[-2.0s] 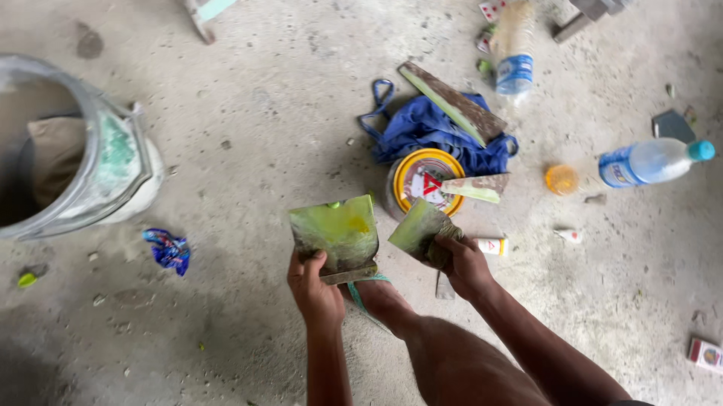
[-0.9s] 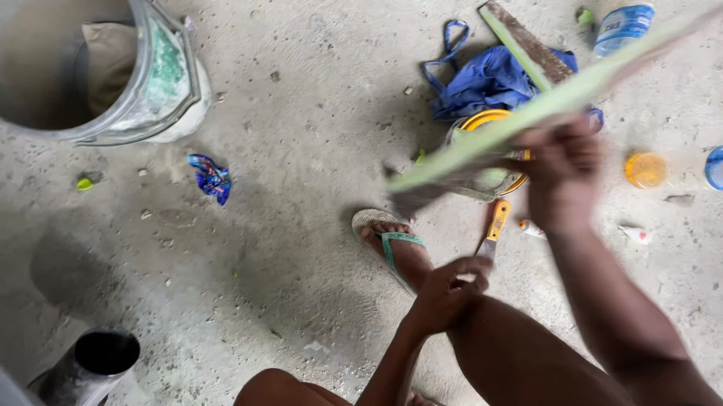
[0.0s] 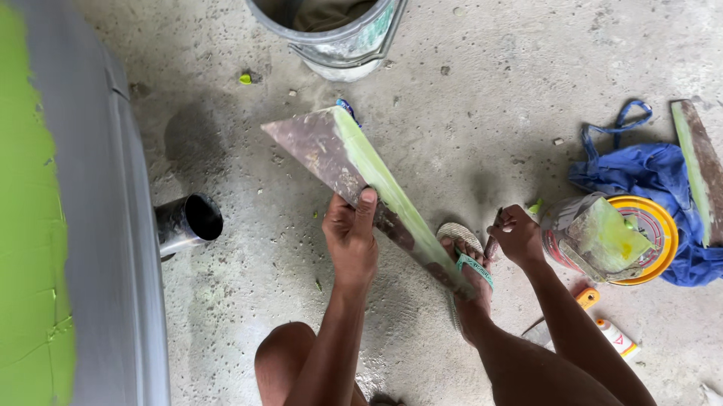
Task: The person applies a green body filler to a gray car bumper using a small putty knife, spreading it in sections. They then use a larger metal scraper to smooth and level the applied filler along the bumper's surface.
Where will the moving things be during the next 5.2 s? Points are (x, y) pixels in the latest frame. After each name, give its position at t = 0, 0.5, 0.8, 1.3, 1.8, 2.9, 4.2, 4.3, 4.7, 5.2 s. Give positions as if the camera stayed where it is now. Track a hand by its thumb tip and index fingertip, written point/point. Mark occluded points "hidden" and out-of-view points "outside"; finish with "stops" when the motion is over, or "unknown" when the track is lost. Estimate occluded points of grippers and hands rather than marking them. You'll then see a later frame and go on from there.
long tapered rusty metal scraper blade: (359, 186) (376, 211) (397, 230) (378, 230) (376, 225) (387, 202) (280, 190) (228, 277) (262, 338) (291, 390)
small rusty metal plate: (495, 233) (464, 206) (435, 168) (444, 247) (429, 239) (438, 185) (490, 189) stops
left hand: (365, 199)/(371, 194) (359, 211)/(376, 230) (381, 220)/(397, 241) (361, 219)/(375, 232) (359, 211)/(371, 228) (381, 224)/(384, 245) (277, 219)/(287, 246) (244, 339)/(261, 345) unknown
right hand: (491, 236)/(501, 227) (460, 218)/(463, 209) (442, 183)/(429, 183) (392, 288)/(398, 293) (404, 279)/(390, 271) (432, 189)/(414, 163) (496, 252)/(484, 226) (536, 295)/(534, 266) unknown

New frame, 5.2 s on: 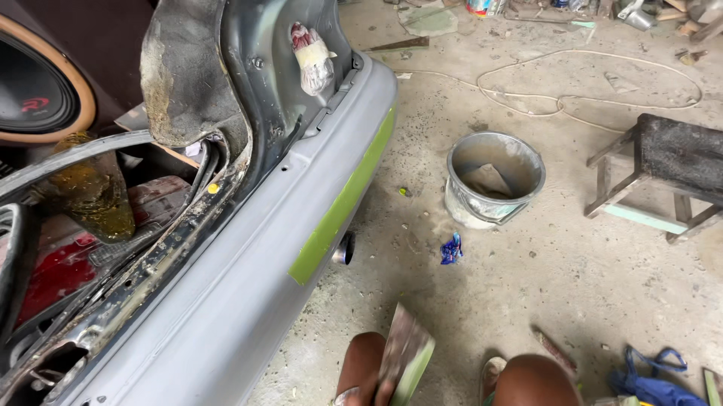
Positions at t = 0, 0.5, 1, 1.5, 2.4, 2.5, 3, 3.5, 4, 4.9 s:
long tapered rusty metal scraper blade: (403, 359) (427, 297) (462, 221) (403, 109) (390, 101) stops
left hand: (395, 369)/(393, 358) (461, 293)/(469, 286) (416, 252)/(420, 230) (362, 89)/(372, 85) (400, 90)/(397, 97) (396, 93)/(396, 99) (395, 89)/(393, 96) (389, 99)/(396, 100) stops
right hand: (635, 357)/(635, 350) (498, 275)/(476, 263) (526, 203)/(494, 186) (440, 155)/(426, 143) (393, 170)/(404, 143) (391, 164)/(398, 135) stops

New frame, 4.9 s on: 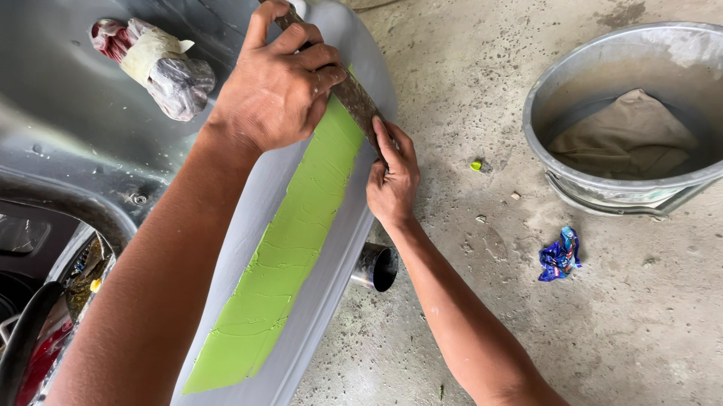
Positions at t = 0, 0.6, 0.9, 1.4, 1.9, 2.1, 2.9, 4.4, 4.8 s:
long tapered rusty metal scraper blade: (341, 82) (336, 78) (341, 81) (332, 99) (308, 142) (290, 160) (210, 274) (343, 68) (345, 66)
left hand: (325, 93)/(342, 78) (321, 82)/(332, 73) (323, 83)/(341, 78) (308, 107)/(331, 98) (284, 159)/(309, 148) (272, 185)/(296, 175) (209, 326)/(231, 311) (326, 50)/(332, 60) (323, 40)/(337, 59)
right hand: (389, 172)/(378, 128) (385, 170)/(373, 123) (386, 166)/(375, 124) (381, 182)/(368, 140) (368, 217)/(353, 182) (361, 237)/(344, 202) (323, 329)/(301, 306) (388, 157)/(379, 117) (397, 155)/(383, 116)

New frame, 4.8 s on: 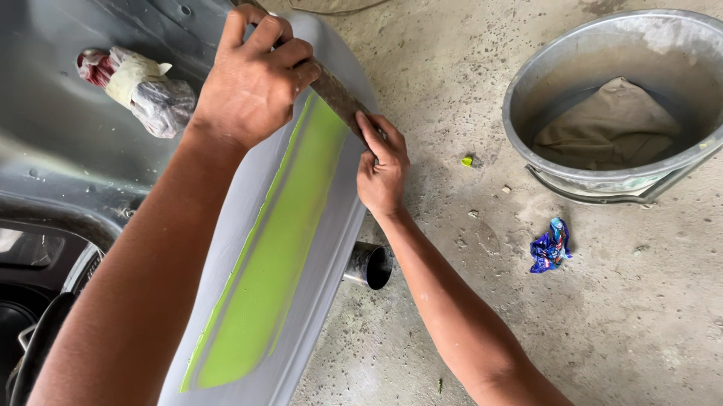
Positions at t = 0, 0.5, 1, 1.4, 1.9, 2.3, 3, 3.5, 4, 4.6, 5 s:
long tapered rusty metal scraper blade: (320, 79) (321, 78) (324, 78) (320, 90) (308, 126) (288, 163) (239, 254) (160, 325) outside (233, 232) (331, 73)
left hand: (294, 58)/(309, 74) (291, 61)/(308, 73) (321, 80)/(320, 75) (316, 95)/(318, 86) (295, 135)/(302, 123) (281, 183)/(286, 169) (228, 285)/(241, 271) (191, 372)/(203, 360) outside (242, 267)/(254, 258) (303, 67)/(325, 70)
right hand: (380, 159)/(361, 123) (377, 155)/(361, 121) (377, 151)/(361, 118) (373, 158)/(359, 129) (365, 193)/(349, 161) (351, 224)/(336, 197) (322, 302)/(303, 280) (291, 365)/(276, 349) outside (337, 280)/(328, 265) (384, 143)/(371, 117)

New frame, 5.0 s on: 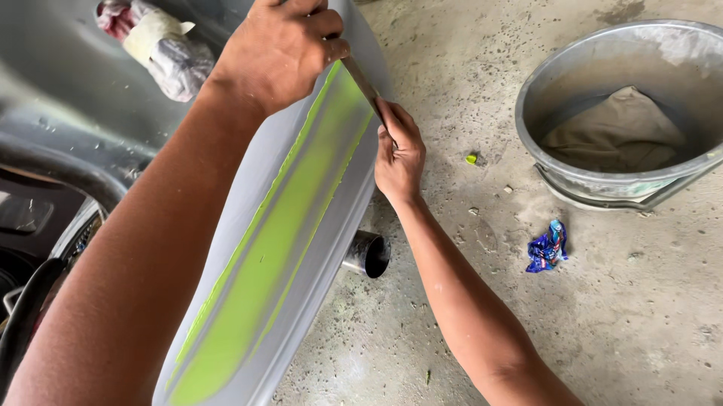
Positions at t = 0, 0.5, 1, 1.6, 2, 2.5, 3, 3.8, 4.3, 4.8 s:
long tapered rusty metal scraper blade: (345, 60) (341, 52) (339, 51) (337, 63) (326, 87) (302, 131) (261, 187) (144, 313) outside (226, 215)
left hand: (318, 51)/(340, 56) (296, 49)/(335, 45) (322, 49)/(337, 48) (330, 73)/(334, 53) (320, 98)/(323, 80) (295, 146)/(298, 127) (256, 215)/(261, 198) (172, 367)/(185, 353) outside (246, 243)/(264, 247)
right hand: (390, 135)/(380, 109) (391, 142)/(377, 100) (391, 151)/(377, 103) (385, 152)/(373, 110) (376, 173)/(364, 134) (359, 209)/(346, 173) (337, 259)/(318, 228) (288, 363)/(263, 345) outside/(232, 404) (338, 282)/(332, 258)

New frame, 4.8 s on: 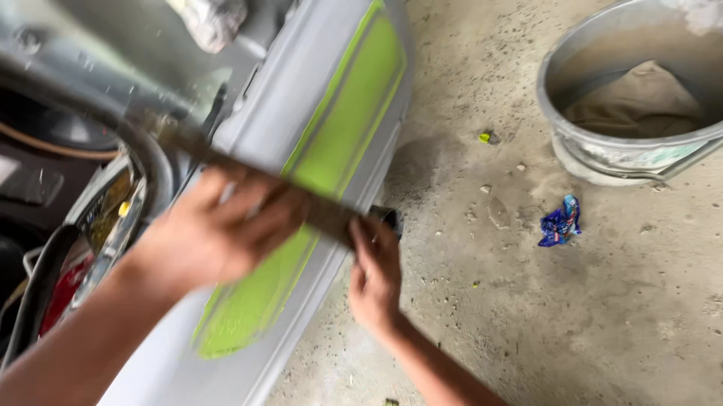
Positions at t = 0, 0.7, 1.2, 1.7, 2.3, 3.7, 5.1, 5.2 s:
long tapered rusty metal scraper blade: (260, 183) (370, 28) (366, 48) (342, 93) (301, 161) (147, 368) (383, 17) (382, 16)
left hand: (282, 207)/(301, 211) (362, 33)/(375, 22) (363, 47)/(365, 41) (341, 97)/(342, 90) (310, 179)/(304, 170) (184, 400)/(198, 378) outside/(371, 1) outside/(357, 8)
right hand: (362, 256)/(360, 229) (409, 122)/(400, 77) (406, 137)/(394, 92) (389, 176)/(376, 137) (364, 231)/(349, 203) (272, 397)/(264, 371) (423, 93)/(408, 56) (423, 98)/(407, 56)

